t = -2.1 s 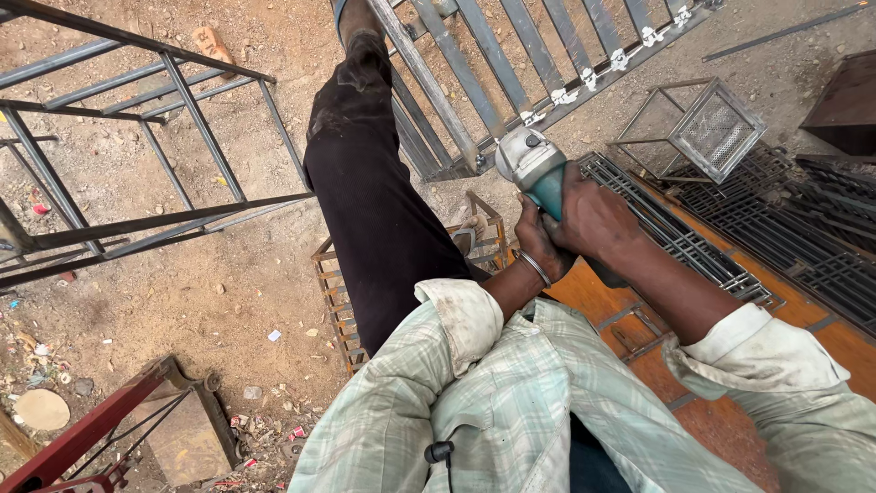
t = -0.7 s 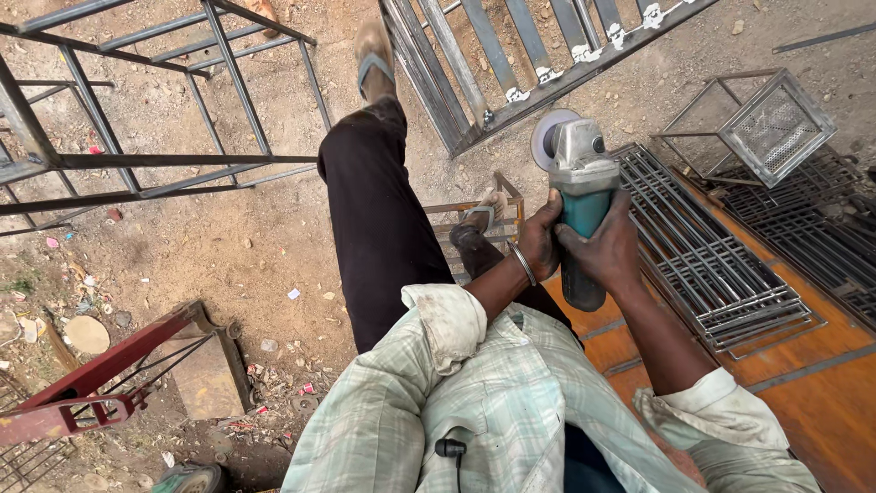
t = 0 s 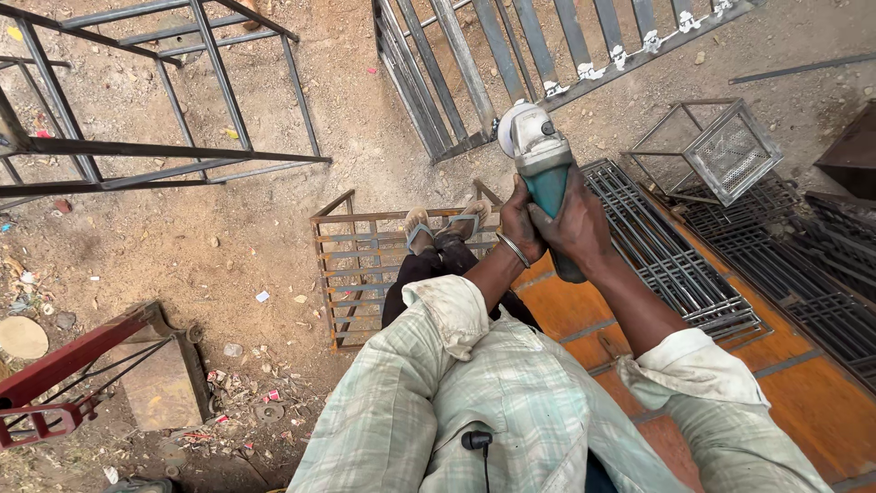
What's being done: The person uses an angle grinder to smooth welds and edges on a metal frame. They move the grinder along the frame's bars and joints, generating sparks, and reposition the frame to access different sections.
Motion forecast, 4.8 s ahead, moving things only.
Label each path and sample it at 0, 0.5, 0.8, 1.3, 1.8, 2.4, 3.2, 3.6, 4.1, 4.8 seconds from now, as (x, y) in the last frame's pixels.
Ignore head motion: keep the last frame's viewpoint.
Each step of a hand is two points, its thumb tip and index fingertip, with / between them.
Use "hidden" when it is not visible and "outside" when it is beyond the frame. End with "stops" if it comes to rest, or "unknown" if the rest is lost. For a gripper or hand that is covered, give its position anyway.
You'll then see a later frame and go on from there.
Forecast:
teal and silver corded angle grinder: (545, 178) (547, 165) (536, 156) (535, 135) (531, 132) (526, 135) (521, 137) (522, 135) (523, 140) (531, 135)
left hand: (516, 175)/(552, 170) (526, 170)/(566, 165) (517, 161)/(561, 155) (520, 149)/(562, 135) (515, 148)/(552, 128) (511, 151)/(549, 130) (508, 152)/(547, 127) (510, 153)/(550, 130) (506, 155)/(544, 131) (513, 150)/(553, 126)
right hand: (530, 209)/(570, 161) (540, 203)/(580, 146) (534, 195)/(569, 132) (536, 177)/(565, 115) (538, 178)/(564, 109) (539, 177)/(552, 109) (534, 179)/(548, 109) (533, 180)/(546, 110) (534, 184)/(553, 110) (539, 176)/(559, 108)

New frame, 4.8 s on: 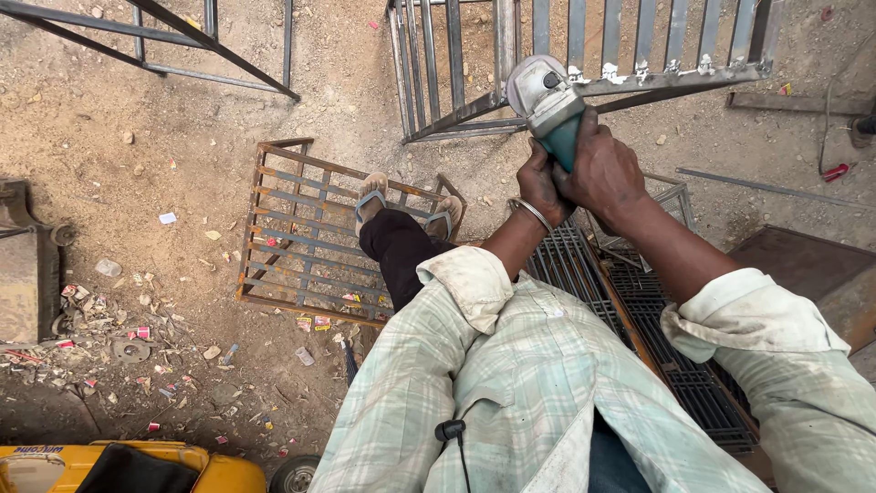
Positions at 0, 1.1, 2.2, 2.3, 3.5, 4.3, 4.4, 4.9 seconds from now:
teal and silver corded angle grinder: (556, 126) (554, 123) (556, 119) (551, 117) (636, 133) (491, 209) (489, 210) (503, 209)
left hand: (531, 136)/(574, 128) (531, 135)/(573, 127) (532, 131)/(577, 126) (532, 132)/(577, 127) (610, 126)/(645, 142) (492, 213)/(504, 210) (497, 222)/(502, 214) (517, 220)/(516, 208)
right hand: (554, 166)/(596, 107) (554, 166)/(590, 105) (558, 158)/(593, 102) (560, 161)/(593, 102) (617, 163)/(666, 138) (489, 243)/(512, 204) (487, 245)/(509, 204) (497, 292)/(534, 226)

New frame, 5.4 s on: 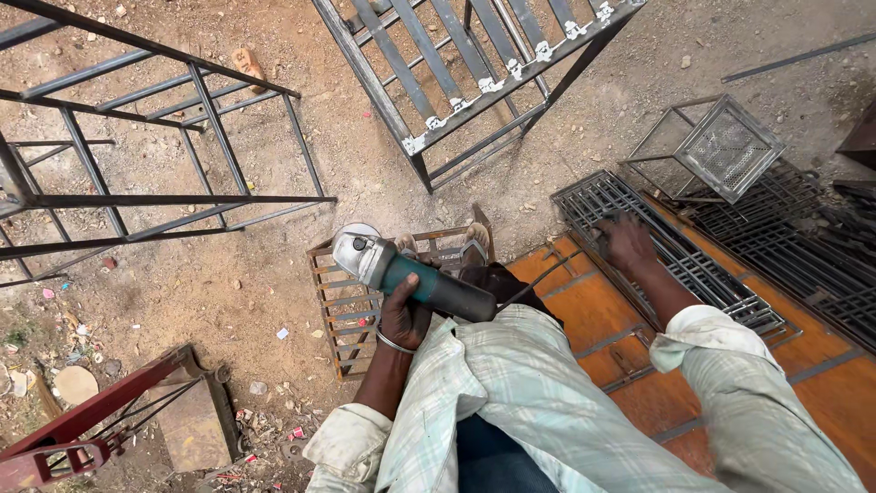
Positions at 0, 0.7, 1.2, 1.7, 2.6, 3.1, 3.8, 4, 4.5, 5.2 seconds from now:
teal and silver corded angle grinder: (407, 277) (408, 295) (362, 297) (258, 367) (252, 329) (290, 253) (314, 227) (303, 230) (247, 226) (273, 214)
left hand: (416, 277)/(419, 260) (422, 301)/(422, 285) (367, 304)/(362, 273) (277, 369)/(260, 345) (257, 336)/(247, 317) (272, 267)/(298, 237) (292, 237)/(325, 210) (280, 234)/(316, 210) (227, 237)/(262, 208) (261, 227)/(285, 198)
right hand: (593, 232)/(596, 224) (689, 225)/(674, 225) outside unknown

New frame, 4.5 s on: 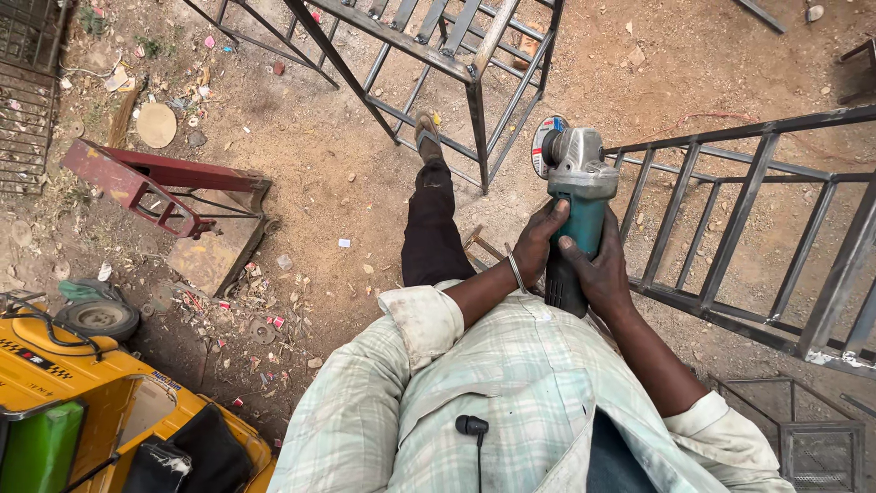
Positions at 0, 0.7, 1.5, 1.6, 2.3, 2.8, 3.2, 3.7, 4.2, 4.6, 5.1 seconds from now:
teal and silver corded angle grinder: (578, 208) (582, 210) (557, 211) (559, 209) (564, 212) (565, 211) (567, 214) (562, 206) (566, 199) (548, 185) (551, 189)
left hand: (561, 203)/(583, 200) (555, 206)/(590, 204) (536, 220)/(573, 205) (536, 219)/(573, 204) (542, 221)/(580, 203) (548, 226)/(587, 206) (546, 224)/(587, 202) (546, 221)/(587, 199) (549, 211)/(585, 189) (532, 198)/(566, 174) (534, 203)/(570, 178)
right hand: (558, 242)/(591, 199) (565, 247)/(613, 194) (556, 249)/(585, 184) (556, 247)/(585, 180) (564, 250)/(590, 181) (568, 251)/(590, 181) (567, 249)/(586, 178) (568, 246)/(588, 174) (571, 236)/(590, 165) (557, 220)/(575, 150) (558, 226)/(575, 155)

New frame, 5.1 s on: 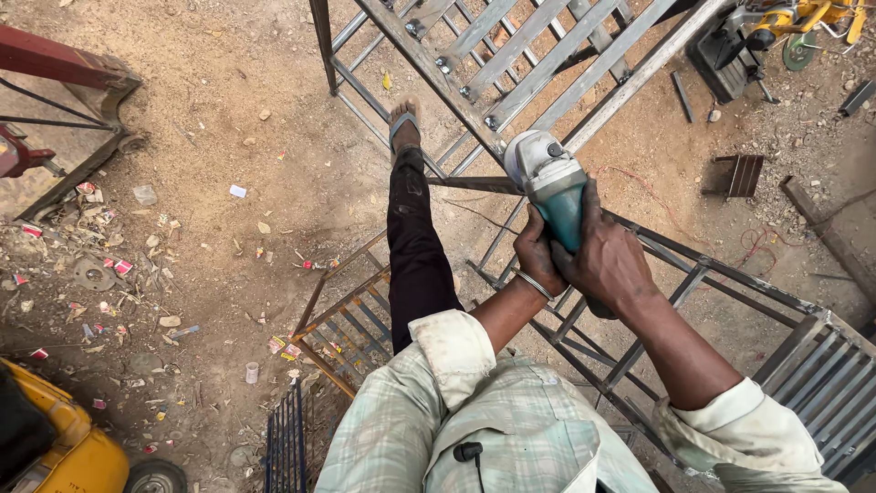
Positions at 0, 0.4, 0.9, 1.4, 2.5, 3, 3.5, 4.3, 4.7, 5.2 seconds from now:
teal and silver corded angle grinder: (558, 200) (557, 198) (539, 168) (499, 139) (489, 131) (489, 132) (493, 144) (469, 104) (463, 100) (459, 101)
left hand: (530, 204)/(572, 193) (525, 204)/(567, 191) (508, 174)/(547, 159) (472, 152)/(511, 132) (467, 152)/(513, 130) (466, 151)/(519, 130) (472, 157)/(513, 136) (441, 122)/(479, 101) stops
right hand: (559, 245)/(606, 178) (554, 243)/(598, 170) (537, 215)/(579, 138) (506, 192)/(537, 107) (495, 190)/(524, 100) (495, 186)/(521, 99) (494, 191)/(522, 106) (468, 166)/(498, 65) (461, 160)/(493, 61) (459, 162)/(485, 62)

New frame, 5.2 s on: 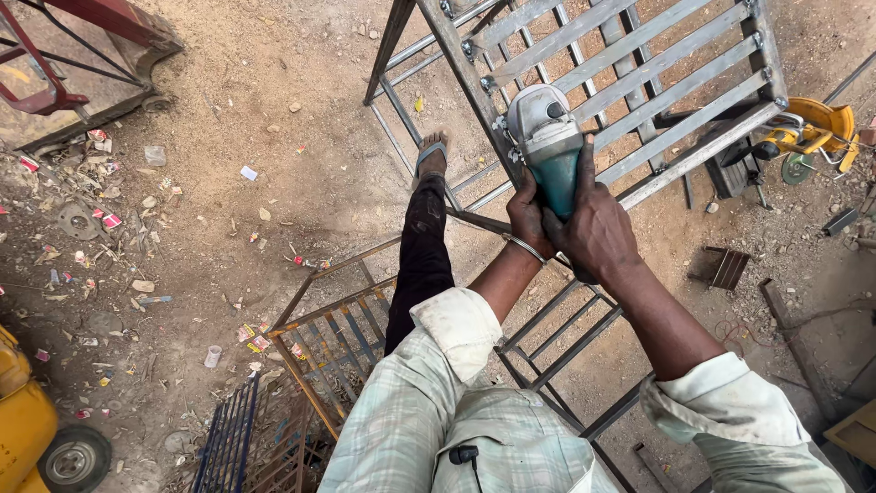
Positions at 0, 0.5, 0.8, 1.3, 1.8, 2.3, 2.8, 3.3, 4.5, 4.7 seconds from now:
teal and silver corded angle grinder: (553, 160) (549, 157) (549, 147) (539, 140) (538, 137) (538, 129) (533, 126) (539, 132) (525, 110) (521, 112)
left hand: (520, 171)/(556, 160) (521, 169)/(550, 158) (516, 158)/(547, 149) (511, 153)/(549, 141) (506, 147)/(542, 132) (510, 150)/(544, 134) (510, 145)/(545, 130) (513, 149)/(551, 135) (496, 128)/(529, 111) (494, 130)/(528, 113)
right hand: (546, 215)/(599, 136) (543, 213)/(596, 137) (543, 203)/(595, 126) (540, 196)/(586, 114) (542, 187)/(585, 103) (542, 190)/(586, 103) (542, 187)/(585, 102) (542, 190)/(586, 108) (533, 169)/(571, 78) (533, 169)/(568, 78)

